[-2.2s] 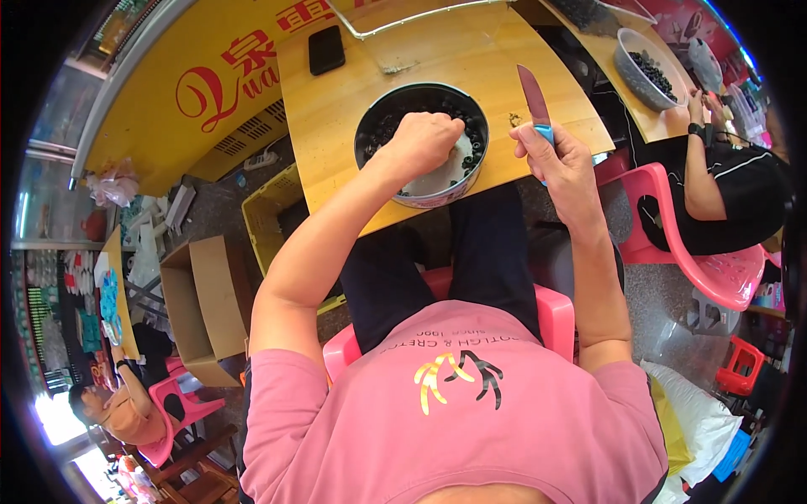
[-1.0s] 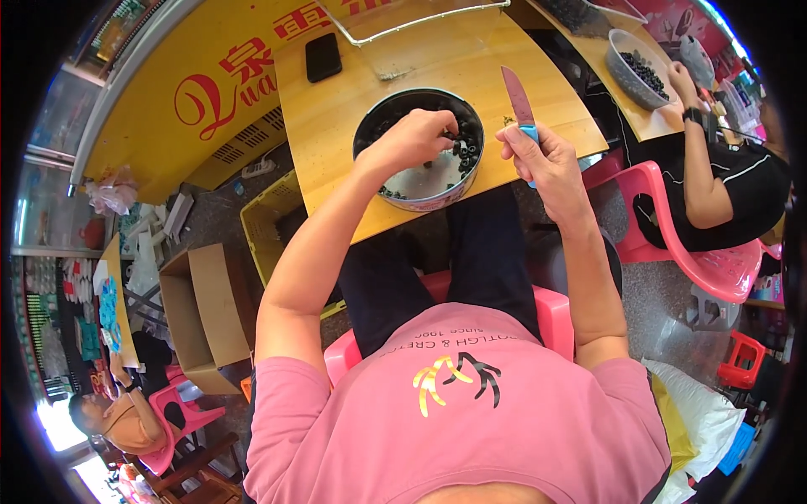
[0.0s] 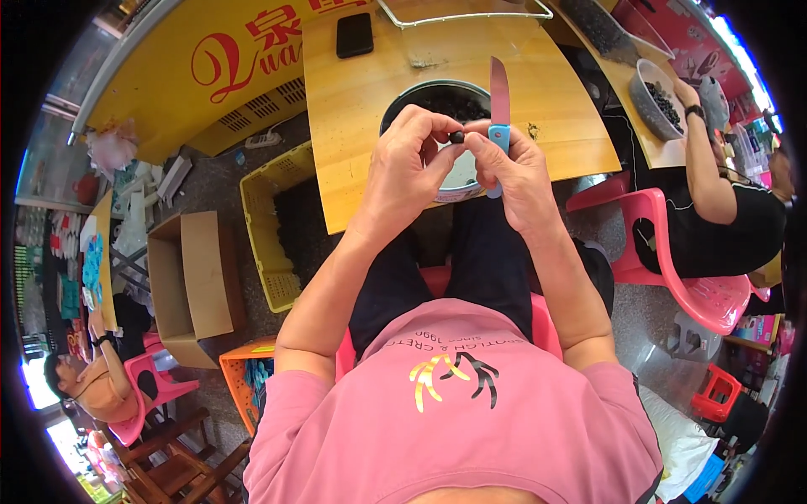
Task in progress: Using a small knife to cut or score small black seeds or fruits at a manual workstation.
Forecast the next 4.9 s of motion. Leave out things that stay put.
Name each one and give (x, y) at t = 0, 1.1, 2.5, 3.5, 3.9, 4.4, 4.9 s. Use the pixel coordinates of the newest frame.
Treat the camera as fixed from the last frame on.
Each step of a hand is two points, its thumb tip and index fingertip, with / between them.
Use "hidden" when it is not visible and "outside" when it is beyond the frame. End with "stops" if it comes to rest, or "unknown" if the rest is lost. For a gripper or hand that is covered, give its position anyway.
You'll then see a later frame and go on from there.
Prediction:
small knife with blue handle: (499, 125) (492, 121) (473, 141) (537, 131) (522, 128) (505, 123) (498, 123)
small black seed: hidden hidden hidden hidden (482, 143) (465, 131) (454, 139)
left hand: (460, 147)/(456, 133) (458, 157)/(455, 140) (452, 156)/(450, 142) (444, 151)/(445, 140) (476, 150)/(480, 141) (455, 137)/(463, 132) (450, 149)/(454, 136)
right hand: (474, 138)/(468, 133) (472, 136)/(463, 129) (488, 149)/(481, 127) (531, 141)/(529, 131) (503, 142)/(497, 125) (478, 143)/(474, 123) (469, 140)/(465, 129)

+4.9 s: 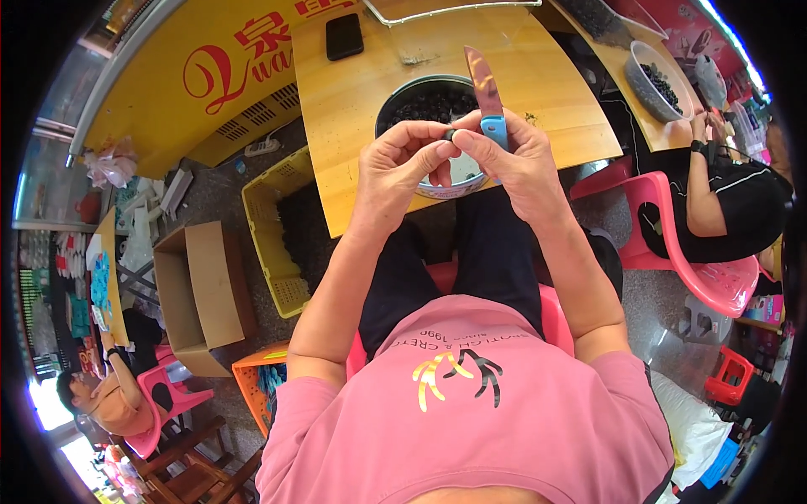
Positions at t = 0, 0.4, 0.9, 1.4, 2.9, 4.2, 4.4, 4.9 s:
small knife with blue handle: (493, 116) (489, 112) (465, 136) (468, 137) (553, 126) (482, 119) stops
left hand: (447, 145)/(450, 132) (442, 148)/(446, 133) (433, 138)/(436, 126) (440, 140)/(442, 126) (475, 143)/(484, 129) (445, 148)/(440, 131) (449, 150)/(438, 135) (447, 153)/(438, 133)
right hand: (465, 135)/(460, 124) (466, 130)/(457, 126) (468, 147)/(468, 128) (474, 145)/(474, 125) (545, 131)/(540, 121) (459, 134)/(451, 127) (460, 133)/(453, 130) (458, 129)/(452, 135)

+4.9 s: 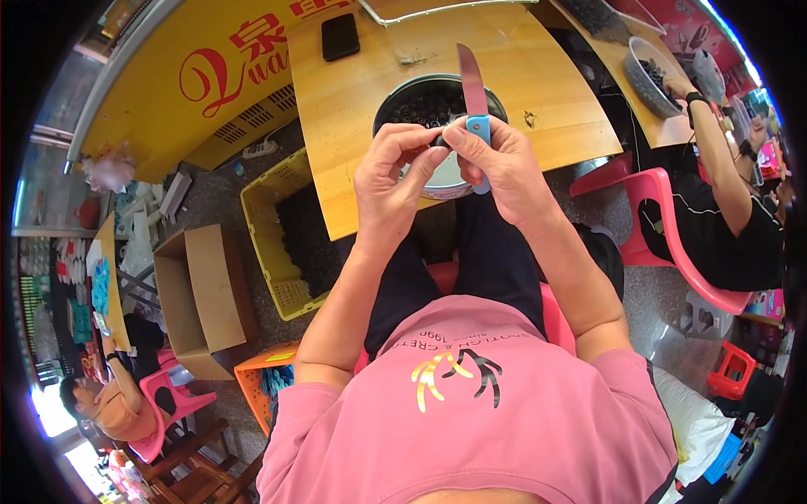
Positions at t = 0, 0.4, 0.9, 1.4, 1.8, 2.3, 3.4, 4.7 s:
small knife with blue handle: (477, 116) (461, 129) (457, 143) (462, 131) (471, 129) (445, 146) (558, 127) (500, 125)
small black seed: (441, 139) (423, 135) (432, 137) (438, 161) (441, 146) (411, 166) hidden hidden
left hand: (446, 155)/(436, 134) (420, 141)/(419, 130) (428, 147)/(424, 135) (431, 164)/(430, 151) (437, 161)/(436, 143) (410, 178)/(410, 160) (385, 157)/(383, 147) (456, 158)/(451, 137)
right hand: (456, 130)/(450, 136) (462, 144)/(459, 133) (465, 153)/(465, 135) (477, 139)/(474, 121) (455, 150)/(453, 148) (429, 163)/(424, 163) (540, 132)/(529, 135) (474, 143)/(465, 137)

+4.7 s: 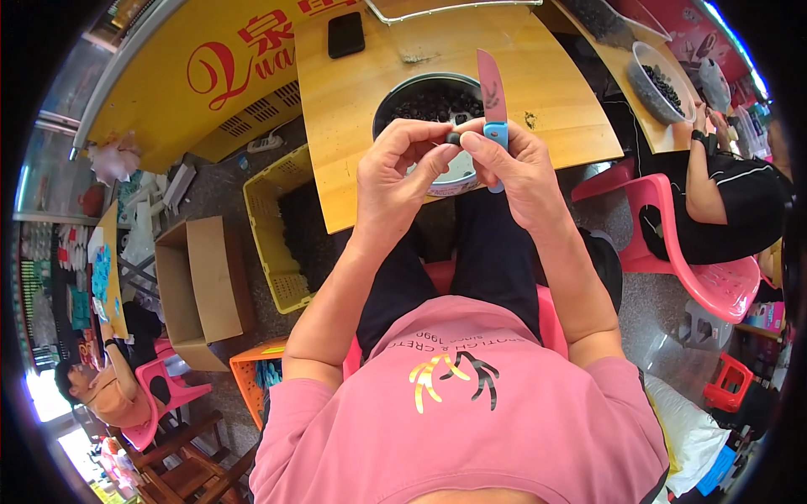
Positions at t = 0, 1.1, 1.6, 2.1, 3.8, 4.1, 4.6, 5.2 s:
small knife with blue handle: (496, 121) (472, 115) (465, 113) (553, 119) (473, 114) (455, 133) (445, 136) (453, 114)
small black seed: (454, 139) (435, 145) (364, 154) hidden hidden hidden hidden hidden
left hand: (452, 154)/(447, 133) (439, 161)/(434, 143) (367, 166)/(356, 152) (378, 146)/(377, 138) (436, 144)/(435, 125) (421, 137)/(416, 123) (420, 139)/(415, 125) (421, 144)/(420, 131)
right hand: (469, 138)/(461, 133) (446, 137)/(438, 129) (448, 131)/(433, 124) (535, 127)/(524, 119) (457, 124)/(449, 131) (453, 142)/(455, 125) (459, 142)/(453, 121) (464, 125)/(458, 105)

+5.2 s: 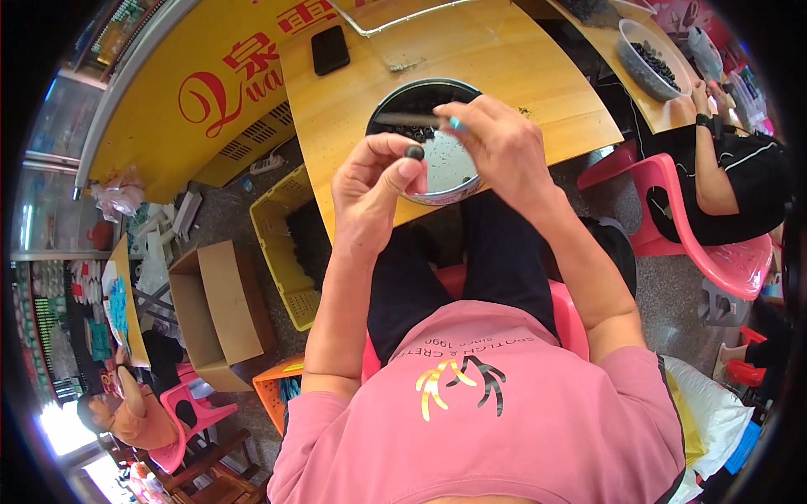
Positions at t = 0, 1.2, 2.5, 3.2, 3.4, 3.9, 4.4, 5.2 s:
small knife with blue handle: (441, 122) (527, 115) (475, 122) (470, 123) (470, 122) (464, 120) (440, 149) (444, 134)
small black seed: hidden hidden (434, 142) (433, 148) (431, 149) (424, 151) (410, 145) (396, 153)
left hand: (411, 160)/(409, 146) (351, 169)/(346, 161) (444, 154)/(437, 130) (437, 159)/(426, 143) (434, 162)/(425, 147) (422, 164)/(420, 152) (408, 159)/(407, 144) (417, 171)/(417, 155)
right hand: (454, 132)/(445, 113) (508, 123)/(501, 126) (454, 140)/(445, 141) (447, 142)/(441, 138) (446, 141)/(440, 138) (447, 135)/(436, 136) (450, 156)/(446, 136) (425, 158)/(411, 149)

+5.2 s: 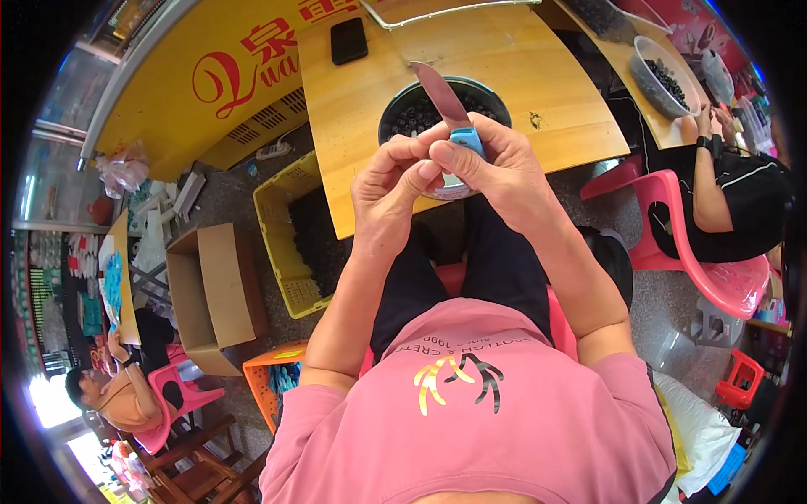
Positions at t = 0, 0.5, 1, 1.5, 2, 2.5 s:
small knife with blue handle: (460, 127) (470, 127) (557, 119) (581, 135) (535, 125) (491, 122)
small black seed: hidden hidden hidden hidden (501, 134) (453, 143)
left hand: (431, 161)/(431, 146) (394, 160)/(394, 147) (319, 181)/(310, 169) (486, 148)/(489, 141) (474, 150)/(473, 136) (454, 154)/(446, 138)
right hand: (441, 148)/(427, 139) (459, 139)/(451, 130) (542, 125)/(533, 119) (565, 140)/(555, 133) (519, 133)/(507, 130) (467, 138)/(457, 137)

